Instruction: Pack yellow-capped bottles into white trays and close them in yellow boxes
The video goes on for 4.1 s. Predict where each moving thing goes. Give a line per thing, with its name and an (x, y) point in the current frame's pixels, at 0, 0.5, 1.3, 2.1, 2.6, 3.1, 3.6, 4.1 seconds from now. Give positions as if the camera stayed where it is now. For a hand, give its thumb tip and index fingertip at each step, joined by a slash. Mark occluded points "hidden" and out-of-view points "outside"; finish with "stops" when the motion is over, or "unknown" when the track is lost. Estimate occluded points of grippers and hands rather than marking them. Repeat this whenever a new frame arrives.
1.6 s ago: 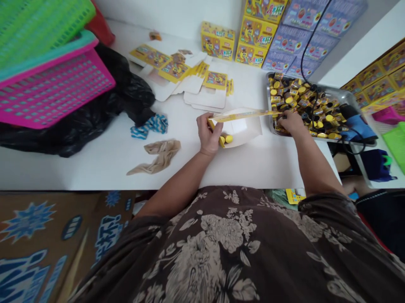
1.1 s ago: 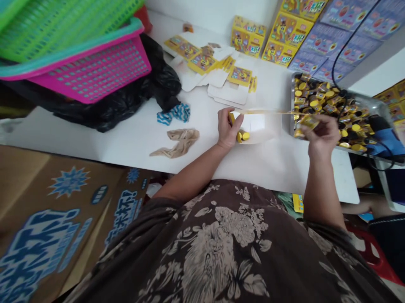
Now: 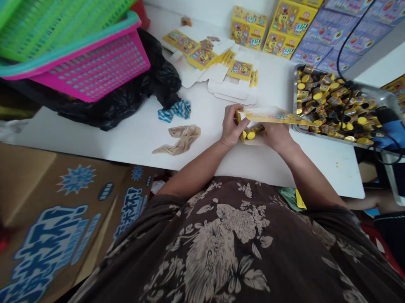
yellow-capped bottle: hidden hidden hidden hidden (306, 125) (273, 125) (246, 125) (250, 123)
left hand: (249, 120)/(244, 109) (249, 122)/(244, 109) (252, 126)/(246, 110) (244, 117)/(239, 107) (241, 114)/(238, 106) (241, 120)/(239, 107) (240, 117)/(239, 107) (235, 113)/(238, 106)

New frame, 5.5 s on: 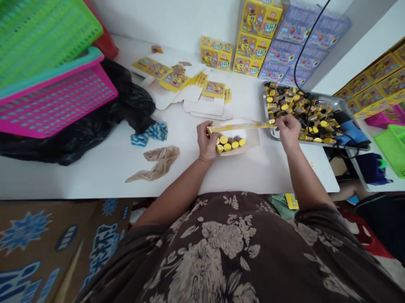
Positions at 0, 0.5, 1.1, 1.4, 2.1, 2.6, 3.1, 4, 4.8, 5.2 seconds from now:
yellow-capped bottle: hidden hidden (250, 142) (244, 140) (232, 138) stops
yellow-capped bottle: hidden hidden hidden hidden (292, 119) (272, 128) (247, 138) stops
left hand: (213, 131)/(212, 123) (216, 131)/(213, 123) (218, 131)/(214, 124) (214, 131)/(212, 124) (216, 132)/(213, 124) (221, 133)/(214, 125) (221, 133)/(215, 125) (219, 132)/(214, 124) (222, 131)/(216, 125) (222, 130)/(216, 126)
right hand: (273, 122)/(272, 126) (273, 125)/(271, 119) (248, 142)/(248, 134) (233, 140)/(229, 137) (282, 124)/(285, 120) (247, 137)/(244, 143) (277, 131)/(272, 128) (272, 120)/(278, 117) (241, 135)/(242, 130) (243, 134)/(240, 132)

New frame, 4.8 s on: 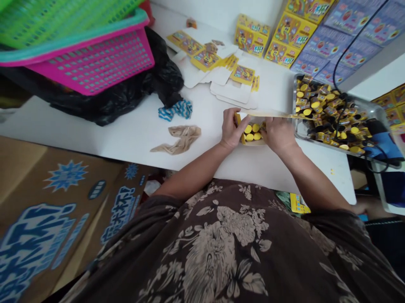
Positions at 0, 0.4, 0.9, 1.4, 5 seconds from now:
right hand: (263, 127)/(264, 122) (265, 126)/(261, 124) (303, 114)/(299, 120) (296, 110)/(298, 105) (250, 135)/(248, 119)

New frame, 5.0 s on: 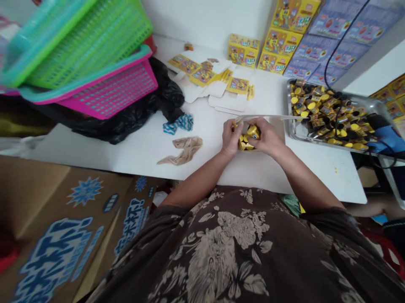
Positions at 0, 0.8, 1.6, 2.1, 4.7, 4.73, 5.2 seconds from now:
handful of yellow-capped bottles: (252, 132) (251, 128) (251, 129) (251, 129) (259, 146) stops
yellow-capped bottle: hidden hidden hidden hidden (274, 133) (270, 132) (263, 128)
right hand: (249, 140)/(245, 126) (244, 130)/(251, 123) (249, 128)/(251, 124) (255, 132)/(253, 130) (271, 135)/(271, 128) (269, 134)/(267, 128) (270, 132)/(262, 128)

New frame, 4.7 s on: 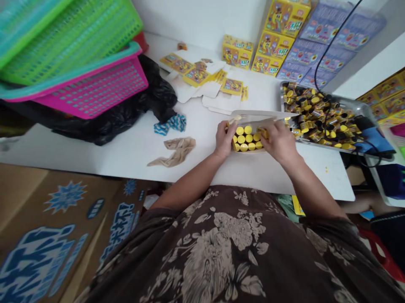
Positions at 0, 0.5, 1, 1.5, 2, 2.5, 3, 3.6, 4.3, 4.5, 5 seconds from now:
yellow cardboard box with white interior: (254, 133) (256, 137) (259, 140) (262, 144) (262, 146) (263, 147) (267, 151) stops
yellow-capped bottle: (264, 133) (257, 130) (266, 149) stops
yellow-capped bottle: hidden hidden hidden (279, 139) (275, 141) (272, 146) (276, 148) stops
yellow-capped bottle: hidden hidden hidden hidden hidden hidden hidden hidden (239, 131) (252, 148) (248, 145)
yellow-capped bottle: hidden hidden hidden hidden hidden hidden hidden hidden (280, 150) (257, 150) (259, 149)
right hand: (263, 135)/(261, 129) (264, 133)/(257, 129) (292, 133)/(291, 132) (275, 144)/(278, 137) (275, 143)/(272, 141) (275, 143)/(271, 145) (304, 131)/(304, 129) (291, 134)/(292, 129) (273, 153)/(272, 147) (256, 153)/(253, 146) (254, 150)/(252, 145)

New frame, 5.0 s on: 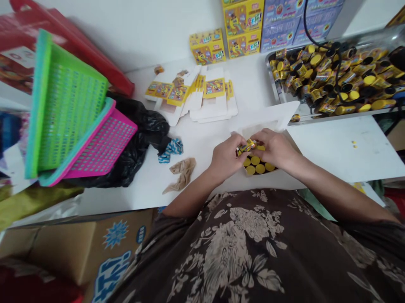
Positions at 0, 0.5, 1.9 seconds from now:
yellow-capped bottle: (258, 146) (260, 147) (250, 144)
left hand: (245, 152)/(244, 148) (245, 154)/(250, 144) (242, 113)/(243, 125)
right hand: (252, 150)/(250, 144) (253, 149)/(249, 143) (285, 111)/(285, 103)

